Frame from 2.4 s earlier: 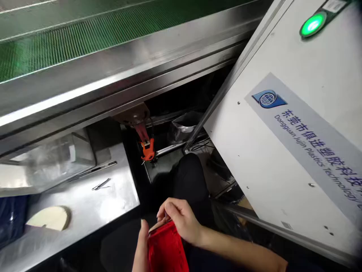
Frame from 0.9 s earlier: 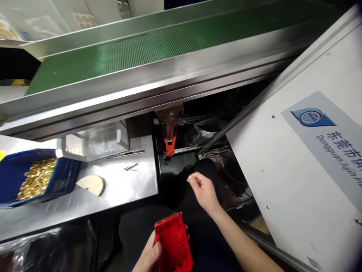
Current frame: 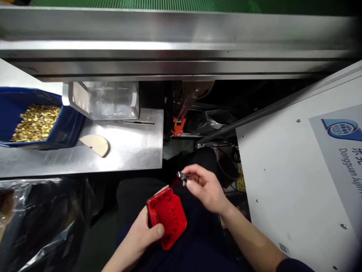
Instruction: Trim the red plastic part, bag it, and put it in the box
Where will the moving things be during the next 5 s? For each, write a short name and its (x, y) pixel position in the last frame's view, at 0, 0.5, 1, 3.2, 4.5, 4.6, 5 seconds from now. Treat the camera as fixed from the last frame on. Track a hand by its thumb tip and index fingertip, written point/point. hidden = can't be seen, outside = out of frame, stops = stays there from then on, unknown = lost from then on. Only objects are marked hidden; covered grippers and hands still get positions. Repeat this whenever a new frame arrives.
red and black plastic housing: (167, 218) (182, 220) (183, 219) (180, 234) (144, 233) (139, 237) (149, 201)
metal nail clipper: (184, 177) (181, 202) (181, 203) (181, 198) (147, 154) stops
left hand: (162, 222)/(164, 190) (191, 224)/(185, 197) (194, 223)/(188, 203) (169, 222)/(183, 215) (111, 250)/(149, 197) (94, 256)/(148, 200) (134, 197)/(154, 189)
right hand: (185, 182)/(180, 175) (190, 210)/(183, 203) (190, 210)/(184, 208) (193, 197)/(187, 193) (145, 158)/(146, 150) (152, 159)/(152, 152) (158, 226)/(160, 211)

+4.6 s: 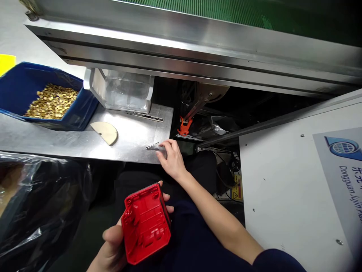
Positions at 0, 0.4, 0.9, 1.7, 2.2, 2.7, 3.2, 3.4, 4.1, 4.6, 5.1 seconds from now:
red and black plastic housing: (146, 224) (154, 192) (157, 195) (179, 190) (157, 222) (127, 237) (135, 225) (137, 221) (156, 217) (155, 221) (153, 221)
cream half-round felt pad: (105, 132) (105, 132) (105, 132) (105, 132) (105, 132) (102, 129) (140, 150) (176, 169) (164, 221) (172, 217) (167, 209)
left hand: (105, 233)/(154, 191) (140, 186)/(158, 183) (135, 177)/(162, 174) (147, 176)/(165, 170) (148, 186)/(167, 181) (112, 258)/(143, 202) unknown
right hand: (159, 153)/(160, 146) (163, 217)/(165, 203) (169, 219)/(163, 218) (199, 166)/(190, 175) (166, 186)/(161, 197) (100, 136)/(111, 129) (132, 158)/(139, 151) (168, 178)/(170, 169) (175, 224)/(176, 215) (176, 223)/(173, 216) (174, 222)/(168, 215)

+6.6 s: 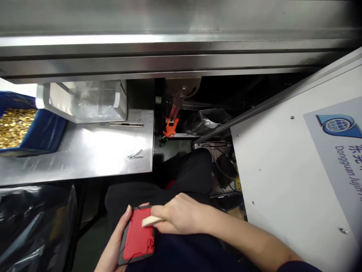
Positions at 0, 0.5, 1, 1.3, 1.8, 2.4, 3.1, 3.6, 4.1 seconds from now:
red and black plastic housing: (137, 234) (137, 235) (136, 238) (137, 237) (133, 236) (133, 234) (133, 234) (128, 231) (78, 255)
cream half-round felt pad: (153, 221) (147, 229) (152, 239) (149, 236) (156, 228) (154, 224) (142, 227) (132, 174) (98, 147)
left hand: (140, 209)/(148, 207) (139, 210)/(148, 208) (137, 211)/(148, 209) (135, 211)/(146, 210) (134, 211)/(143, 213) (134, 209)/(144, 213) (133, 209)/(141, 214) (123, 210)/(140, 209) (61, 246)/(86, 222)
right hand: (153, 237)/(149, 228) (152, 241)/(151, 232) (153, 240)/(151, 231) (150, 240)/(151, 230) (152, 232)/(154, 223) (152, 231)/(150, 221) (143, 237)/(146, 225) (118, 182)/(127, 180) (164, 134)/(163, 129)

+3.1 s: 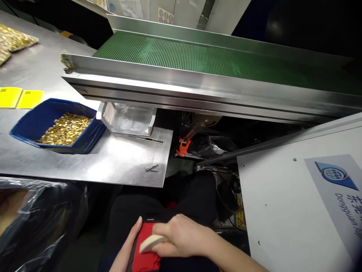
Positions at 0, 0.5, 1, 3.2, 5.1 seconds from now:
red and black plastic housing: (145, 248) (141, 241) (90, 258) (123, 238) (144, 172)
cream half-round felt pad: (152, 243) (149, 184) (125, 152) stops
orange air blow gun: (183, 147) (183, 147) (184, 149) (189, 177) (184, 146)
left hand: (148, 219)/(153, 227) (140, 218)/(153, 222) (82, 243)/(98, 225) (125, 225)/(127, 208) (136, 166)/(134, 160)
right hand: (157, 251)/(158, 240) (143, 189)/(148, 189) (181, 152)/(181, 147) (192, 177)/(189, 172) (121, 120)/(122, 120)

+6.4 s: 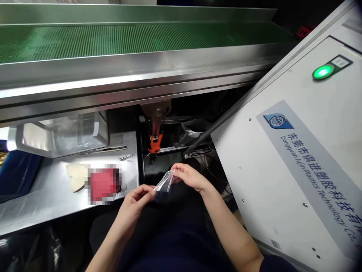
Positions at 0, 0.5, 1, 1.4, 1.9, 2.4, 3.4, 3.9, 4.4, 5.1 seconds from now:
red and black plastic housing: (104, 184) (104, 184) (104, 184) (104, 184) (104, 184) (104, 184) (82, 247) (125, 222) (131, 215) (138, 234)
small clear plastic bag: (164, 185) (157, 197) (159, 191) (167, 188) (147, 207) (130, 224) (91, 229) (99, 230) (117, 217) (136, 236)
left hand: (156, 190)/(155, 195) (146, 183)/(146, 188) (159, 195)/(151, 203) (165, 196)/(157, 204) (147, 205)/(139, 199) (127, 234)/(123, 242) (101, 242)/(90, 254) (100, 236)/(96, 236) (114, 228)/(111, 225) (142, 243)/(140, 209)
right hand: (169, 171)/(171, 175) (165, 186)/(168, 193) (168, 178)/(172, 181) (159, 196)/(166, 200) (157, 202)/(167, 208) (144, 208)/(146, 210) (106, 251)/(106, 244) (132, 234)/(136, 232) (137, 228)/(137, 223) (142, 214)/(143, 225)

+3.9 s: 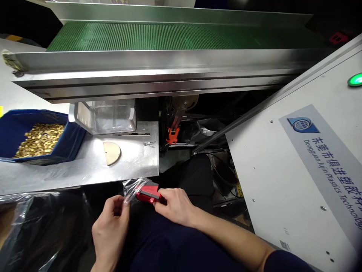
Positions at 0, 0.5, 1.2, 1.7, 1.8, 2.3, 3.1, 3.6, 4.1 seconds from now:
red and black plastic housing: (150, 193) (155, 189) (164, 202) (164, 199) (167, 198) (169, 198) outside outside outside
small clear plastic bag: (136, 190) (151, 183) (166, 200) (168, 197) (170, 196) (177, 193) (60, 267) outside outside
left hand: (130, 200)/(125, 200) (141, 196)/(138, 193) (163, 212)/(164, 184) (170, 206)/(150, 181) (173, 207)/(155, 180) (173, 209)/(158, 181) outside/(48, 245) (7, 233)/outside unknown
right hand: (155, 204)/(157, 204) (159, 200)/(158, 197) (165, 188)/(164, 199) (174, 200)/(174, 201) (176, 199)/(175, 199) (190, 179)/(189, 187) (160, 184)/(162, 191) (171, 184)/(170, 188) (185, 189)/(183, 191)

